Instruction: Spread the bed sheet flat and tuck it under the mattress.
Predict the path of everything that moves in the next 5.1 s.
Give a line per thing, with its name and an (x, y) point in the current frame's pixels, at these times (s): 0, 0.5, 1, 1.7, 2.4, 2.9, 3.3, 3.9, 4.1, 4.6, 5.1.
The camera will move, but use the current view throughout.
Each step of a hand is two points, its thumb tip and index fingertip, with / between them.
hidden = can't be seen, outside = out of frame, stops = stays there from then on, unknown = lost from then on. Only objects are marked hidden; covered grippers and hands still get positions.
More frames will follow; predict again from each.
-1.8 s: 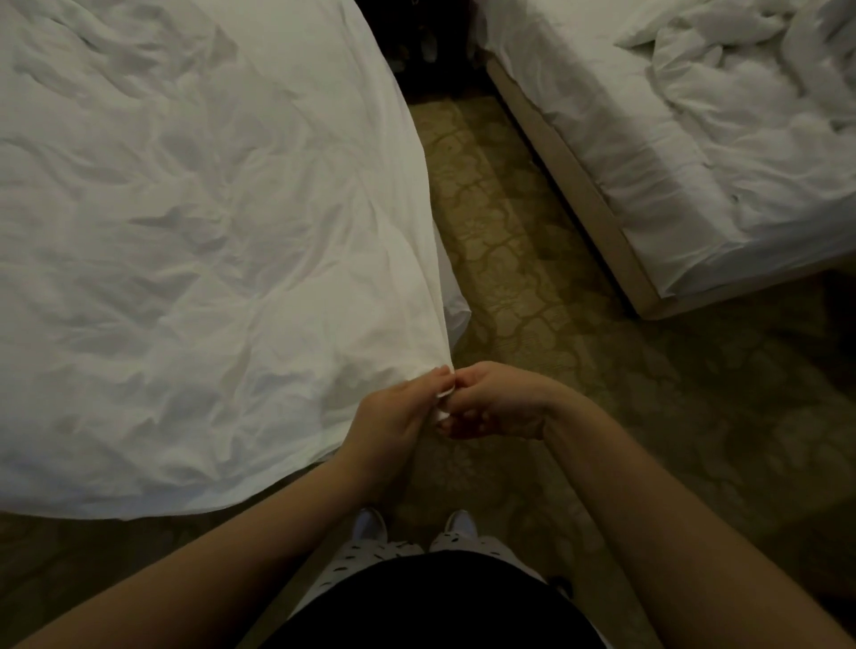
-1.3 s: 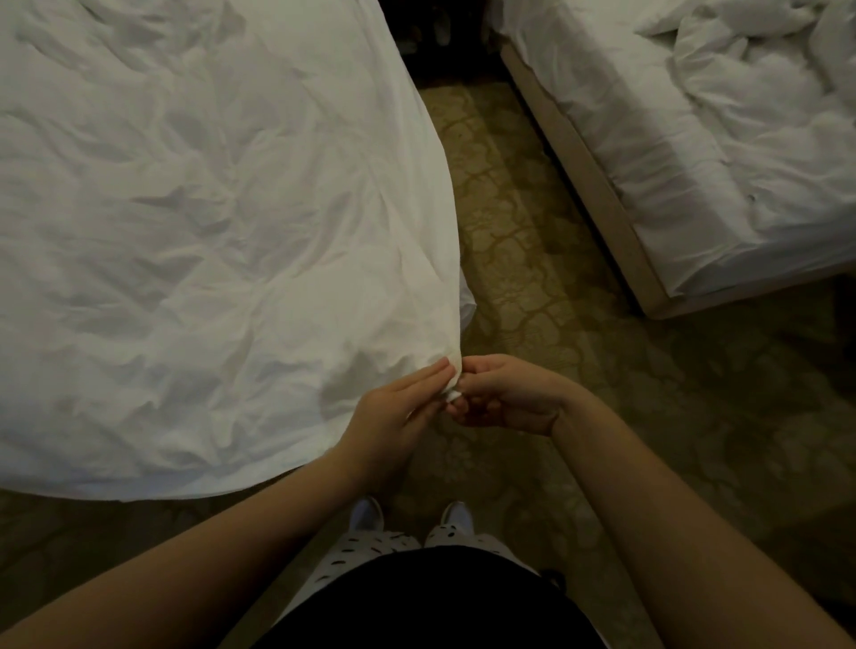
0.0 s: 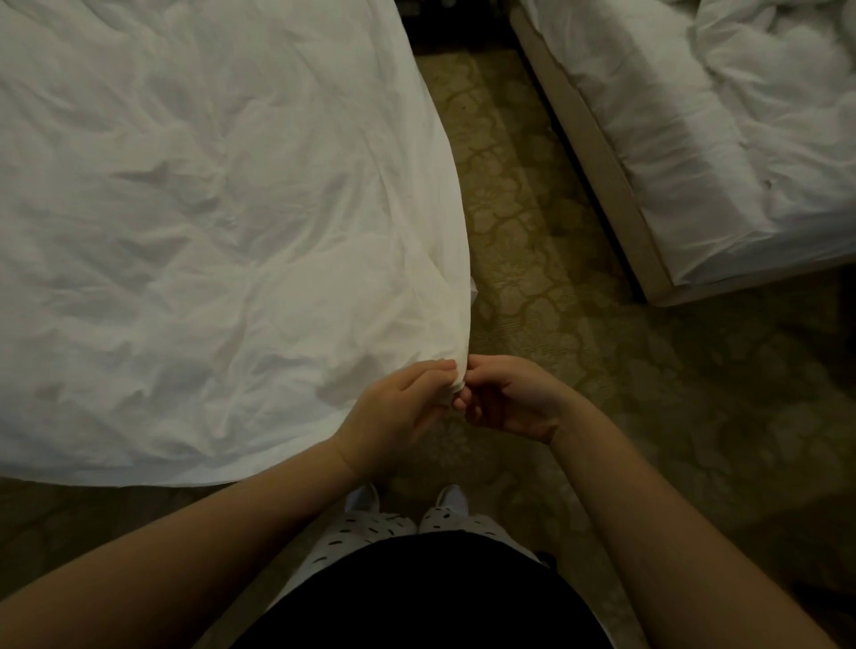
white duvet in sheet cover: (194, 127) (184, 125) (131, 161) (142, 172) (142, 166) (64, 122) (196, 160) (248, 231) (244, 239) (244, 230) (241, 201)
left hand: (448, 404)/(457, 369) (456, 375)/(471, 361) (410, 375)/(407, 362) (402, 394)/(408, 388) (380, 419)/(367, 423) (191, 273)/(184, 271) (406, 403)/(406, 399) (453, 466)/(446, 451) (452, 458)/(449, 440) (452, 419)/(473, 412) (459, 390)/(451, 399)
right hand: (456, 377)/(434, 373) (446, 337)/(432, 358) (403, 330)/(397, 343) (410, 344)/(413, 345) (412, 345)/(414, 349) (298, 250)/(302, 228) (543, 391)/(532, 377) (500, 399)/(488, 380) (502, 400)/(492, 385) (498, 394)/(486, 383) (517, 390)/(508, 379)

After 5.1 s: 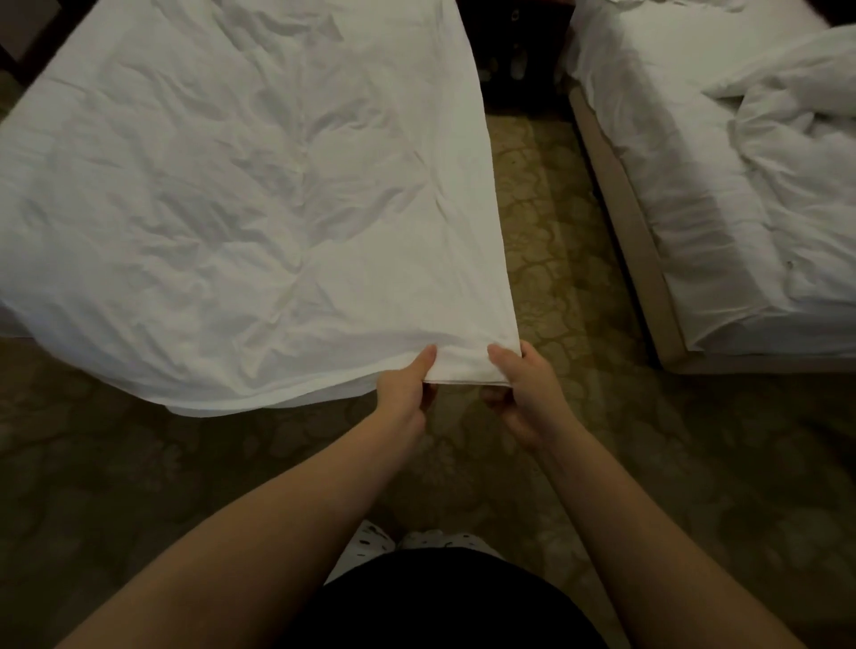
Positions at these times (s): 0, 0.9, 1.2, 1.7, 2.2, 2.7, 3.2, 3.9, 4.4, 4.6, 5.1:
white duvet in sheet cover: (294, 141) (281, 127) (273, 125) (270, 112) (252, 112) (247, 116) (244, 109) (237, 111) (222, 105) (205, 107) (178, 95)
left hand: (438, 349)/(431, 359) (391, 337)/(381, 350) (371, 340)/(362, 354) (375, 318)/(367, 337) (367, 315)/(365, 331) (335, 284)/(340, 298) (287, 294)/(287, 308) (275, 302)/(274, 316) (278, 287)/(277, 300) (274, 286)/(274, 303) (262, 275)/(264, 294)
right hand: (486, 347)/(481, 340) (508, 334)/(514, 335) (511, 354)/(518, 355) (440, 380)/(412, 379) (365, 323)/(354, 332) (385, 297)/(385, 300) (414, 269)/(417, 270) (446, 292)/(453, 303) (382, 310)/(369, 326) (326, 302)/(296, 305) (297, 281)/(283, 292)

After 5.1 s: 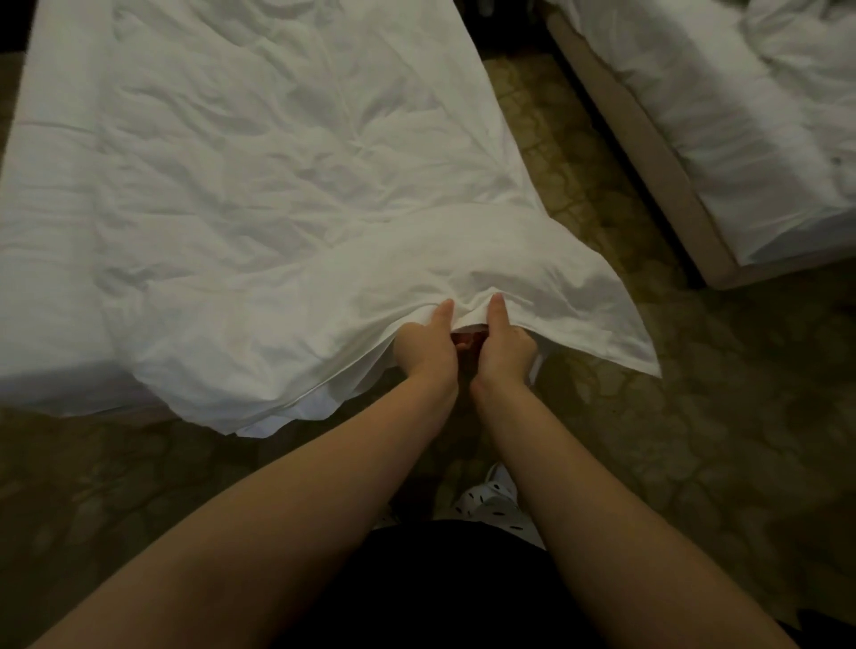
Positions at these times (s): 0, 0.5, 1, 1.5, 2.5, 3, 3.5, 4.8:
white duvet in sheet cover: (334, 120) (360, 122) (368, 141) (367, 144) (332, 136) (330, 131) (355, 146) (373, 143)
left hand: (444, 297)/(444, 316) (438, 291)/(442, 311) (424, 315)/(421, 327) (396, 328)/(389, 339) (351, 315)/(356, 334) (396, 341)/(407, 350) (420, 311)/(434, 313) (405, 311)/(402, 327)
right hand: (493, 295)/(485, 310) (493, 278)/(490, 299) (513, 274)/(507, 306) (535, 268)/(531, 299) (518, 262)/(512, 289) (520, 248)/(512, 280) (519, 253)/(517, 284) (521, 294)/(522, 306)

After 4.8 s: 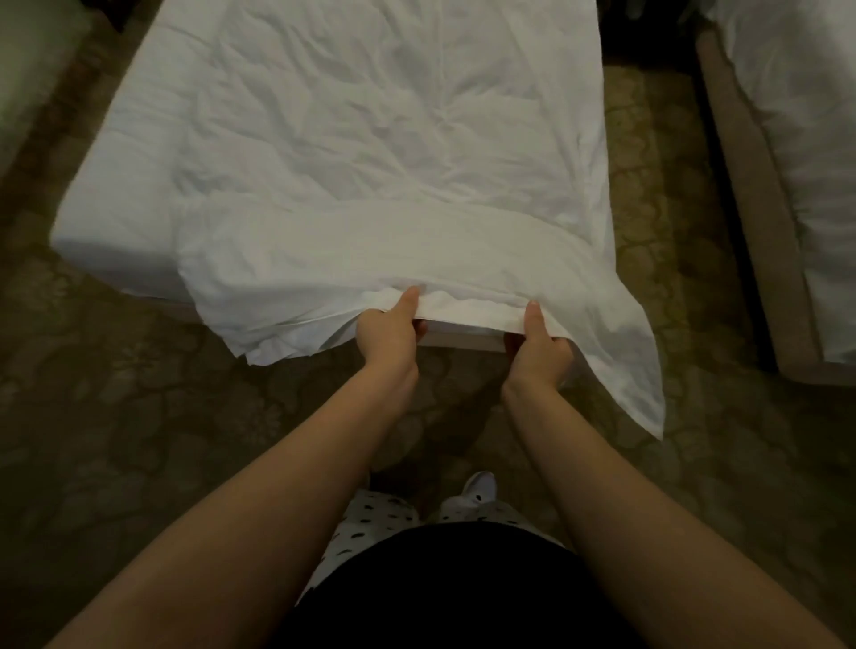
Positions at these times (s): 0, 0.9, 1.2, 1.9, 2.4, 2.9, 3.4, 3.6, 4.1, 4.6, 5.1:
white duvet in sheet cover: (428, 107) (401, 81) (392, 81) (402, 88) (409, 81) (389, 85) (387, 83) (384, 86) (380, 87) (375, 93) (360, 97)
left hand: (413, 285)/(406, 300) (398, 276)/(395, 284) (420, 329)/(426, 302) (416, 304)/(418, 293) (419, 310)/(419, 299) (421, 316)/(421, 306) (403, 283)/(406, 289) (403, 293)/(396, 293) (361, 283)/(357, 291) (344, 287)/(334, 291) (325, 283)/(318, 290)
right hand: (535, 304)/(533, 318) (482, 279)/(477, 302) (486, 261)/(478, 285) (484, 247)/(471, 276) (478, 254)/(472, 276) (469, 267)/(476, 295) (471, 269)/(481, 291) (472, 273)/(486, 292) (474, 273)/(494, 293) (475, 273)/(487, 292) (458, 307)/(463, 340)

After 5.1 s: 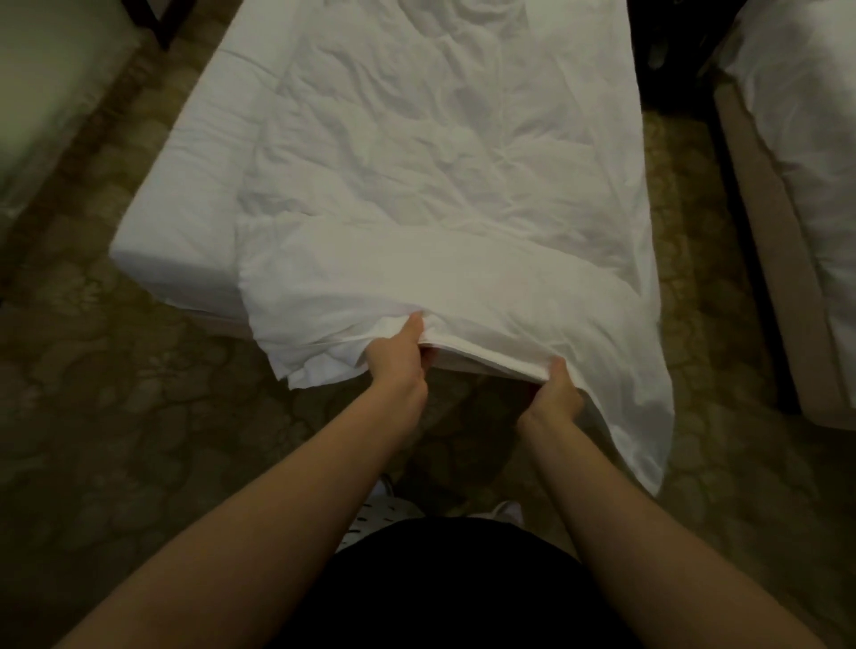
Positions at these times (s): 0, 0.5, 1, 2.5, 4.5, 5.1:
white duvet in sheet cover: (475, 145) (456, 142) (433, 136) (421, 146) (434, 154) (424, 150)
left hand: (424, 315)/(412, 321) (421, 300)/(417, 316) (419, 305)/(424, 308) (396, 348)/(391, 342) (368, 347)/(365, 337) (372, 346)/(378, 341)
right hand: (549, 346)/(544, 376) (459, 309)/(434, 316) (460, 299)/(455, 309) (471, 294)/(461, 312) (481, 306)/(476, 326) (471, 308)/(463, 327)

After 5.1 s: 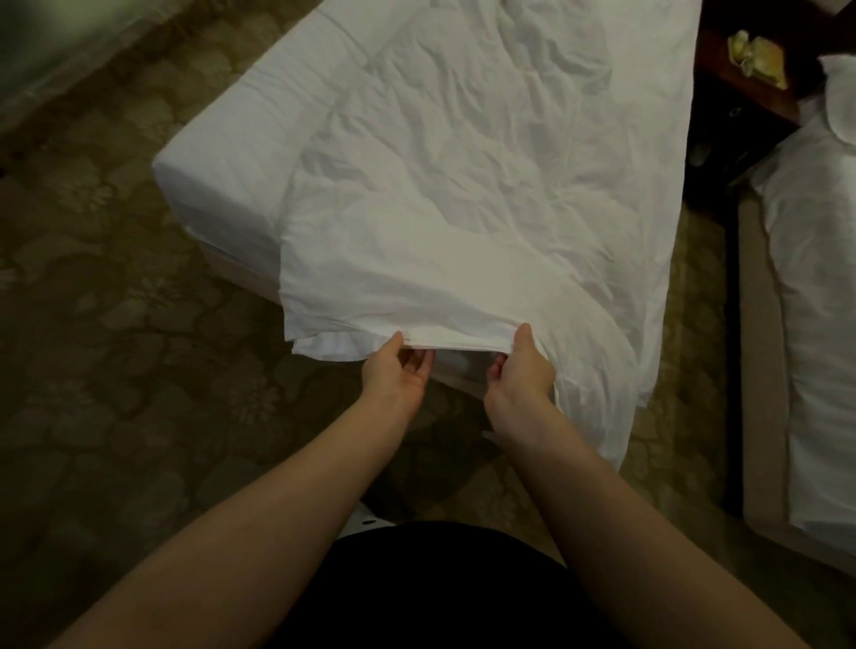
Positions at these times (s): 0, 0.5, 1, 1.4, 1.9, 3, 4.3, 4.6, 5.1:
white duvet in sheet cover: (524, 167) (521, 171) (519, 162) (510, 141) (548, 144) outside outside (354, 9) (351, 11)
left hand: (409, 332)/(413, 329) (411, 346)/(397, 331) (393, 298)/(393, 306) (325, 258)/(328, 267) (366, 182)/(367, 176) (243, 137)/(241, 125) (141, 54)/(147, 69) (144, 109)/(146, 115) (169, 208)/(184, 217)
right hand: (518, 324)/(506, 340) (519, 325)/(509, 339) (529, 322)/(517, 334) (550, 312)/(543, 322) (479, 348)/(473, 363) (354, 189)/(371, 199) (358, 229)/(365, 227) (354, 231)/(376, 237) (358, 213)/(383, 229)

